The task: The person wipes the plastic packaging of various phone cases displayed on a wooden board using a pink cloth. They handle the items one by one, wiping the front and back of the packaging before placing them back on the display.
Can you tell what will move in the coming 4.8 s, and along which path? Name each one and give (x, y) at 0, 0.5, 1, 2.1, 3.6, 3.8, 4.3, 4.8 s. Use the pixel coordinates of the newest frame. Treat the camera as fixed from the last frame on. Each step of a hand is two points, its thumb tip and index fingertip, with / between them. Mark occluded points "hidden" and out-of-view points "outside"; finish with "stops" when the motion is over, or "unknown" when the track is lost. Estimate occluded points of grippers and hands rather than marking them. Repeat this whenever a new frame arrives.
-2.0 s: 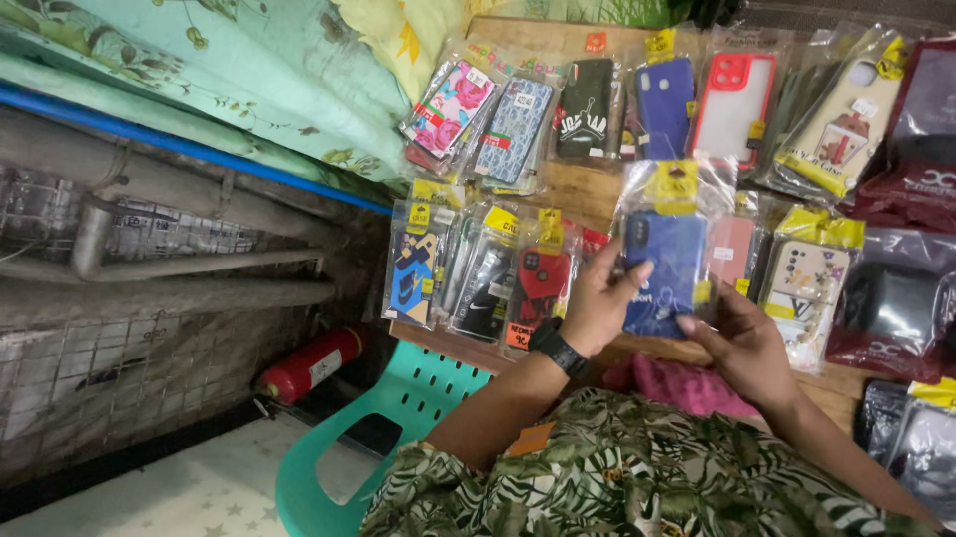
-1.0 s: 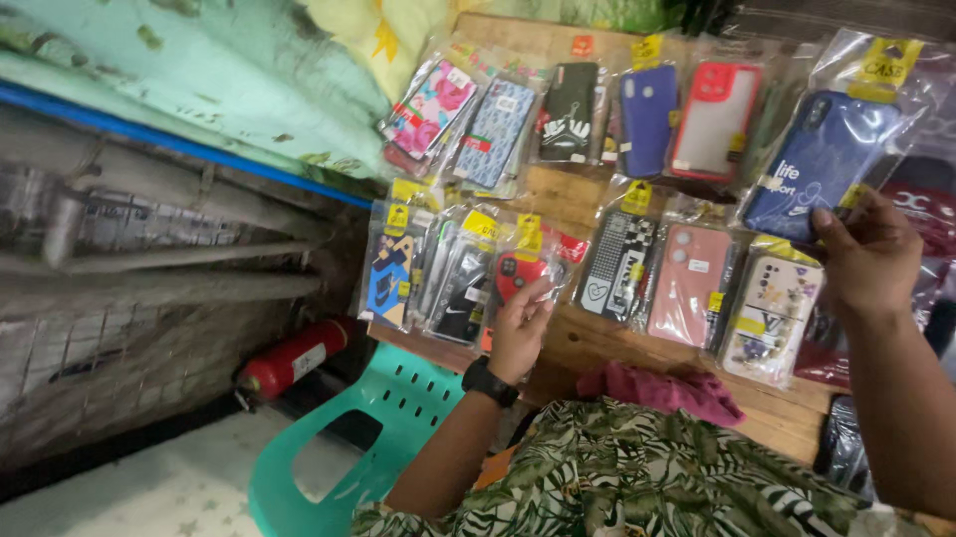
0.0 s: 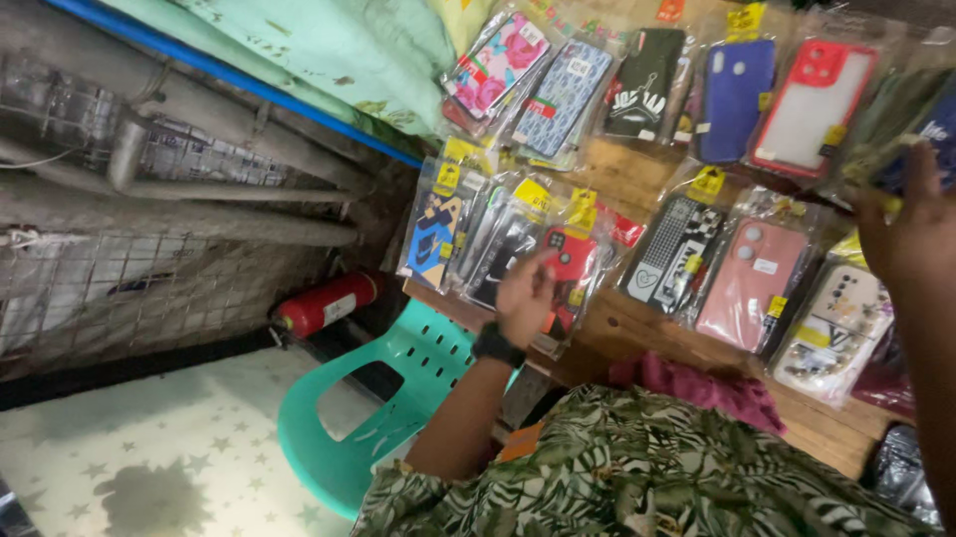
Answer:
navy 'life sport' phone case in plastic bag: (929, 131) outside stops
red Nike phone case in plastic bag: (562, 276) (553, 283) (551, 235) (630, 243) (612, 279) (580, 249) (613, 261) (663, 248)
pink cloth: (699, 391) (676, 384) (692, 313) (643, 306) (644, 318) (621, 343) (634, 348) (795, 410)
left hand: (550, 267)/(550, 249) (565, 309)/(526, 251) (553, 247)/(568, 242) (608, 248)/(645, 234) (633, 258)/(627, 247) (556, 210)/(579, 205) (600, 257)/(596, 228) (659, 235)/(639, 218)
right hand: (850, 198)/(924, 151) (713, 417)/(676, 390) (711, 357)/(733, 324) (654, 297)/(695, 247) (628, 341)/(632, 301) (600, 350)/(613, 294) (605, 342)/(629, 289) (775, 406)/(818, 387)

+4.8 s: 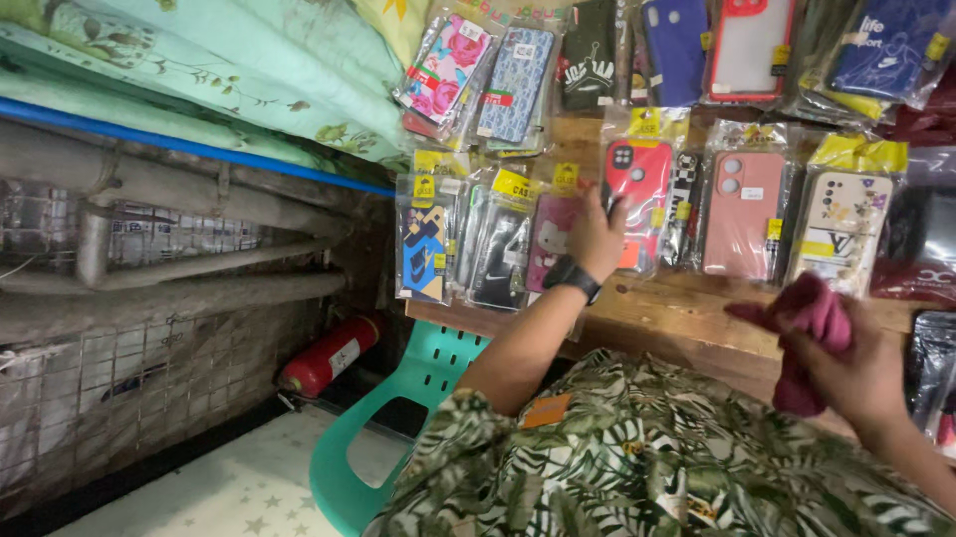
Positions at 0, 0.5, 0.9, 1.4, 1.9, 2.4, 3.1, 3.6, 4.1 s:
red Nike phone case in plastic bag: (635, 204) (654, 206) (664, 207) stops
pink Hello Kitty phone case in plastic bag: (551, 242) (551, 242) (551, 242) (554, 244) (546, 239) (632, 198) (673, 251) (680, 287) (674, 284)
pink cloth: (807, 331) (770, 360) (761, 358) (733, 340) (744, 322) (656, 245) (808, 230) (760, 269) (802, 257)
left hand: (631, 197)/(608, 188) (654, 211)/(618, 176) (599, 236)/(592, 196) (573, 266)/(521, 222) (556, 237)/(525, 215) (594, 217)/(642, 199) (600, 207)/(655, 189) (674, 257)/(665, 264) (676, 268)/(663, 254)
right hand: (787, 334)/(823, 304) (759, 383)/(789, 343) (751, 380)/(771, 337) (727, 362)/(741, 311) (739, 342)/(752, 303) (630, 334)/(635, 277) (863, 178)/(825, 162) (759, 221)/(769, 212) (838, 202)/(838, 201)

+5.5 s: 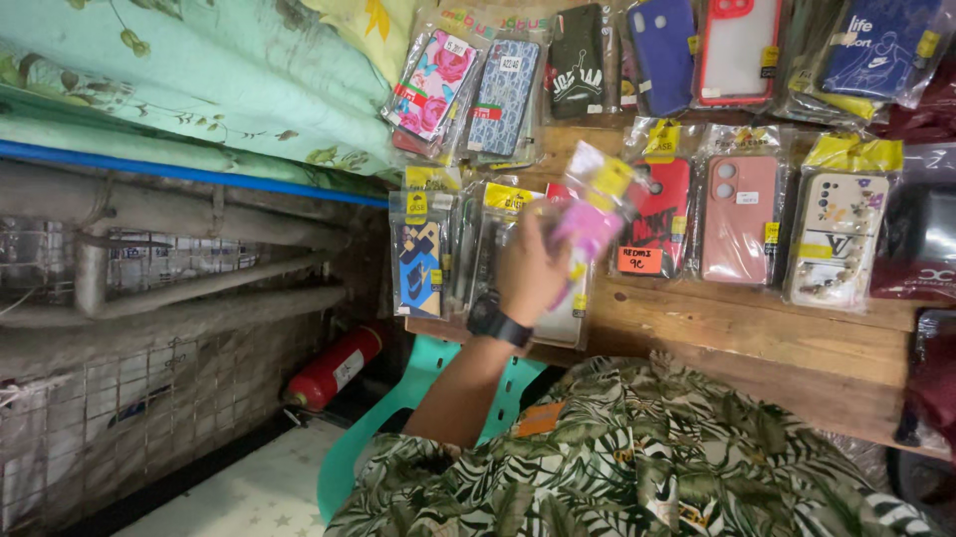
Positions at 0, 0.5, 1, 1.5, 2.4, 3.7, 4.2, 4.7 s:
pink Hello Kitty phone case in plastic bag: (587, 231) (581, 84) (600, 40) (580, 77) stops
light blue patterned phone case in plastic bag: (502, 97) (502, 97) (502, 97) (511, 79) (517, 84) (634, 218) (638, 239) (685, 272)
pink cloth: hidden (817, 370) (872, 372) (861, 356) (824, 362) (769, 226) (679, 211) (760, 208)
left hand: (574, 234)/(548, 198) (565, 69)/(548, 39) (600, 23)/(565, 3) (571, 39)/outside (531, 130)/(465, 79) (632, 226)/(641, 177) (626, 213)/(691, 194) (694, 282)/(693, 212)
right hand: (865, 328)/(850, 333) (827, 346)/(807, 348) (868, 350)/(850, 348) (858, 338)/(839, 334) (818, 345)/(801, 335) (751, 251)/(758, 205) (656, 272)/(675, 195) (793, 147)/(750, 164)

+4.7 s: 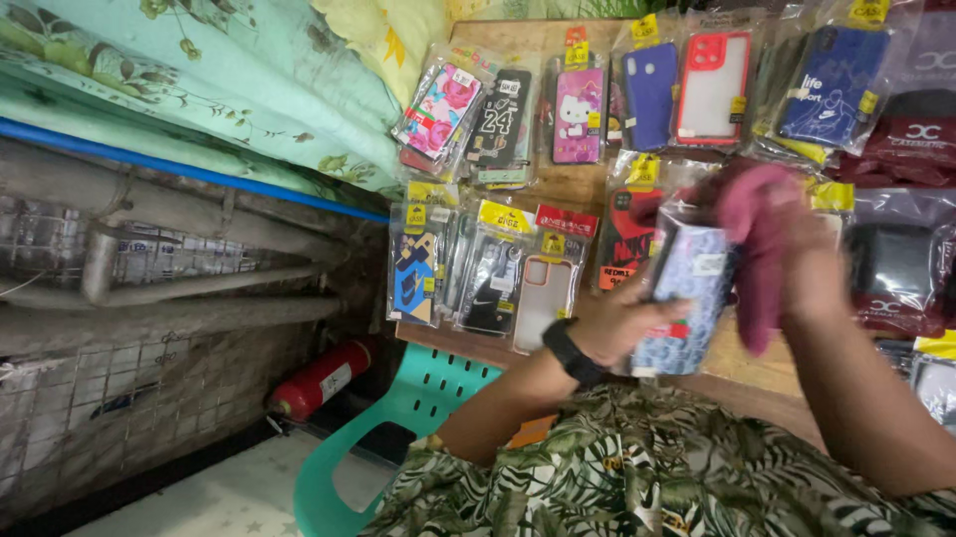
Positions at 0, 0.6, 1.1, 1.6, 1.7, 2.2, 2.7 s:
light blue patterned phone case in plastic bag: (683, 298) (705, 286) (701, 276) (684, 253) (755, 251) (707, 295) (656, 213)
pink cloth: (759, 239) (795, 241) (807, 235) (870, 254) (665, 268) (759, 280) hidden
left hand: (693, 307)/(694, 239) (683, 320)/(669, 245) (671, 321)/(666, 290) (649, 301)/(644, 256) (659, 311)/(660, 286) (662, 305)/(694, 281) (633, 248)/(623, 230)
right hand: (792, 183)/(750, 197) (784, 210)/(782, 205) (793, 211)/(803, 194) (838, 275)/(806, 267) (679, 322)/(690, 286) (736, 284)/(764, 262) unknown

